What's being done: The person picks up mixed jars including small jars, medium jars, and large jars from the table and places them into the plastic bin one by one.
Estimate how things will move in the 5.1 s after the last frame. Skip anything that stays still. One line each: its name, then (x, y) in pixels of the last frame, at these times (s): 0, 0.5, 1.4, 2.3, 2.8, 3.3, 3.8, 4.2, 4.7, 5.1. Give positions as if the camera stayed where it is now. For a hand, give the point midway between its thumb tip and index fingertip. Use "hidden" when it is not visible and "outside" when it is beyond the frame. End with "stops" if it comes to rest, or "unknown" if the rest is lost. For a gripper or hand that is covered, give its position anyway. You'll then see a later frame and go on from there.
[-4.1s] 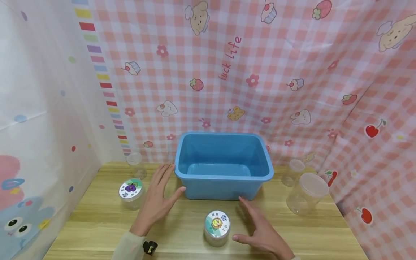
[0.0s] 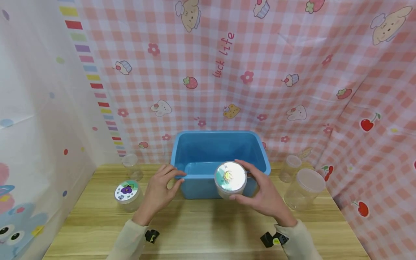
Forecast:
clear jar with yellow cartoon lid: (230, 181) (232, 170) (237, 156) (197, 168) stops
right hand: (231, 176) (234, 166) (235, 153) (234, 155) (239, 152) (251, 150) (265, 150) (282, 150) (299, 154) (309, 159)

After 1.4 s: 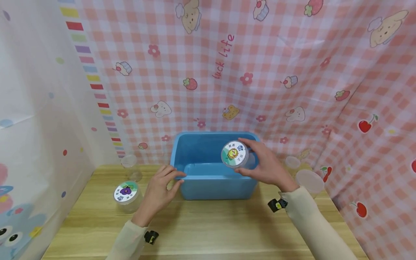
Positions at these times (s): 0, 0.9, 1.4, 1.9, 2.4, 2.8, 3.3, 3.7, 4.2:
clear jar with yellow cartoon lid: (238, 156) (198, 169) stops
right hand: (235, 154) (234, 156) (238, 153) (250, 151) (265, 150) (281, 151) (298, 155) (307, 160) (311, 168)

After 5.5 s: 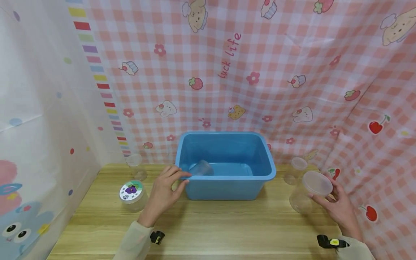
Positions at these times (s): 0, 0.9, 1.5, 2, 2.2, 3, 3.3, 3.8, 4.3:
large clear jar with translucent lid: (310, 192) (306, 190) (305, 181) (305, 174) (306, 172) (303, 162) (301, 159) (293, 155) (283, 150)
right hand: (312, 181) (307, 178) (306, 172) (306, 165) (306, 162) (301, 155) (297, 153) (290, 150) (276, 148)

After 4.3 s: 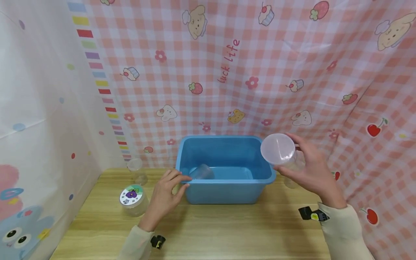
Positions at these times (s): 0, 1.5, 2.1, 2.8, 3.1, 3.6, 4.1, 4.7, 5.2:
large clear jar with translucent lid: (282, 152) (231, 170) stops
right hand: (276, 151) (237, 159) (246, 155) (261, 150) (267, 148) (276, 150) (284, 151) (290, 154) (293, 159)

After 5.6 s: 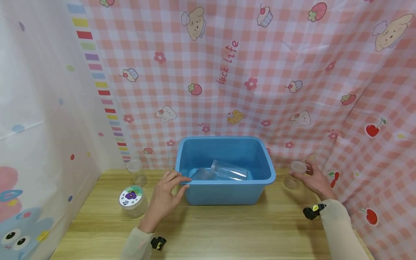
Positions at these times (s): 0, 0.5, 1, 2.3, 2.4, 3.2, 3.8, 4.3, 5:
small clear jar with translucent lid: (295, 175) (295, 175) (295, 175) (292, 171) (291, 170) (290, 164) (287, 157) (282, 151) (267, 147)
right hand: (294, 164) (293, 165) (292, 165) (290, 162) (290, 161) (287, 155) (283, 151) (277, 145) (258, 145)

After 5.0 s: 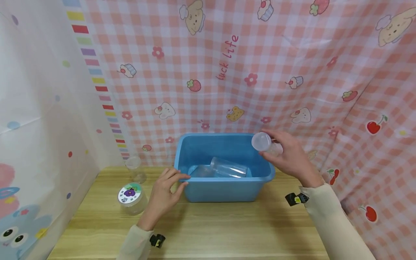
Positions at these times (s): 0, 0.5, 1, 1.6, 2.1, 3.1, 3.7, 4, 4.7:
small clear jar with translucent lid: (266, 144) (253, 152) hidden hidden hidden hidden hidden hidden hidden
left hand: (189, 179) (189, 179) (189, 179) (189, 179) (189, 178) (189, 178) (190, 178) (189, 180) (168, 178)
right hand: (258, 142) (246, 151) (246, 152) (250, 155) (253, 161) (256, 179) stops

